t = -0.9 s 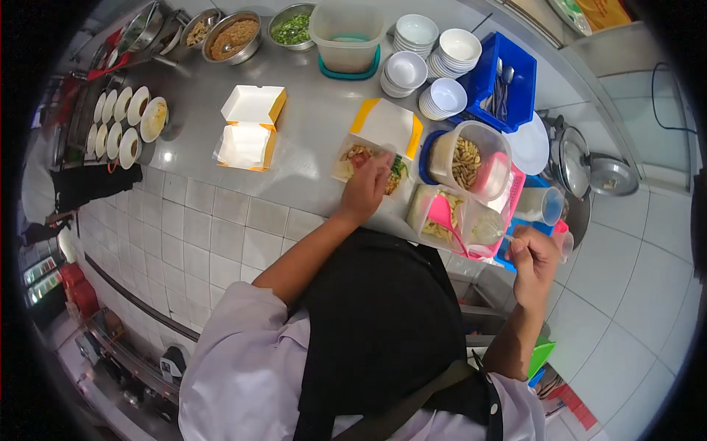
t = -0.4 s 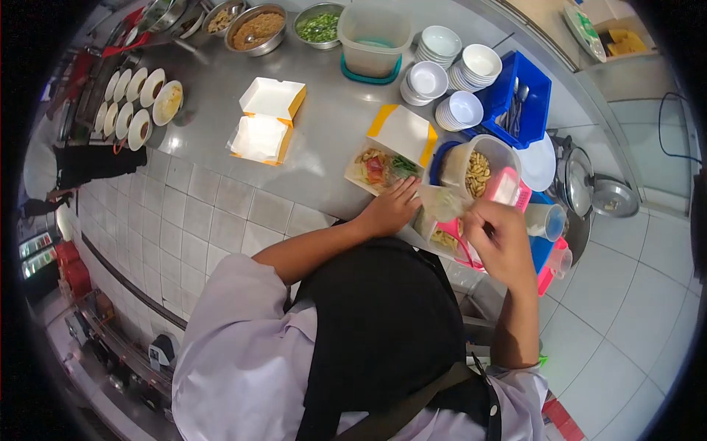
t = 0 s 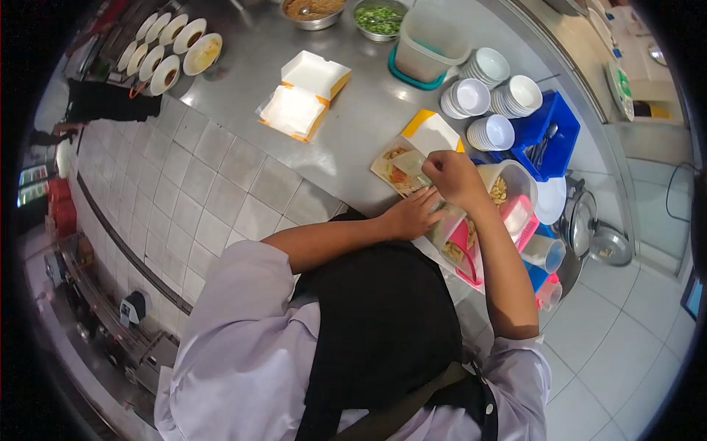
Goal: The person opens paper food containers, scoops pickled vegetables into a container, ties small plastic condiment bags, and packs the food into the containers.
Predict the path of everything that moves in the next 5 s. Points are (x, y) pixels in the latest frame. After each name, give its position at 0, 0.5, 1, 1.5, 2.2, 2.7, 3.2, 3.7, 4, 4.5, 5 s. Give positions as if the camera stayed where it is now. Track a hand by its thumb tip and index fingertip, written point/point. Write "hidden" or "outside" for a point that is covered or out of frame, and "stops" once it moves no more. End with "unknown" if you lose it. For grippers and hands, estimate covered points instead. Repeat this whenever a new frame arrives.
small clear plastic condiment bag: (411, 164) (400, 154) (402, 152) (406, 155) (395, 162) (415, 167) (409, 160) stops
left hand: (429, 225)/(446, 210) (431, 220)/(443, 210) (431, 222)/(433, 214) (431, 221)/(442, 209) (435, 216)/(439, 204) (424, 237)/(435, 227) (411, 206)/(414, 198) (410, 202)/(414, 194) (413, 203)/(413, 198) (419, 210)/(420, 205) (418, 209)/(421, 202)
right hand: (427, 165)/(431, 169) (405, 152)/(413, 157) (407, 152)/(413, 147) (417, 147)/(418, 149) (400, 167)/(402, 170) (431, 203)/(433, 200) (424, 173)/(431, 169) (427, 161)/(433, 161) (430, 166)/(435, 163) (440, 169)/(438, 168) (448, 182)/(444, 184)

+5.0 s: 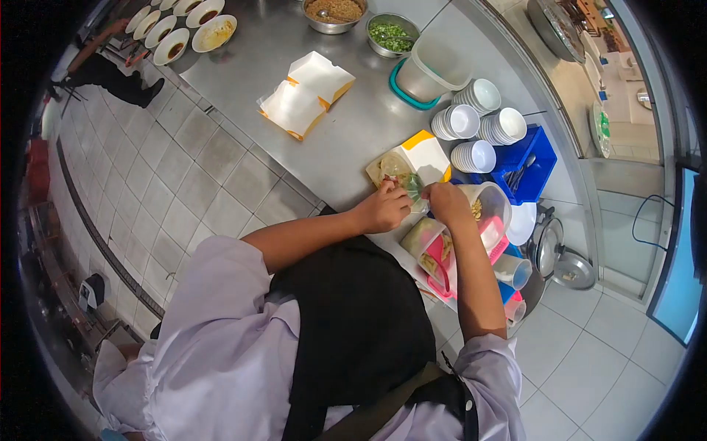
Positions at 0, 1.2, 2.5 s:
left hand: (401, 218)/(404, 212) (401, 232)/(414, 218) (410, 148)/(404, 144)
right hand: (432, 196)/(427, 198) (421, 203)/(422, 206) (363, 257)/(368, 268)

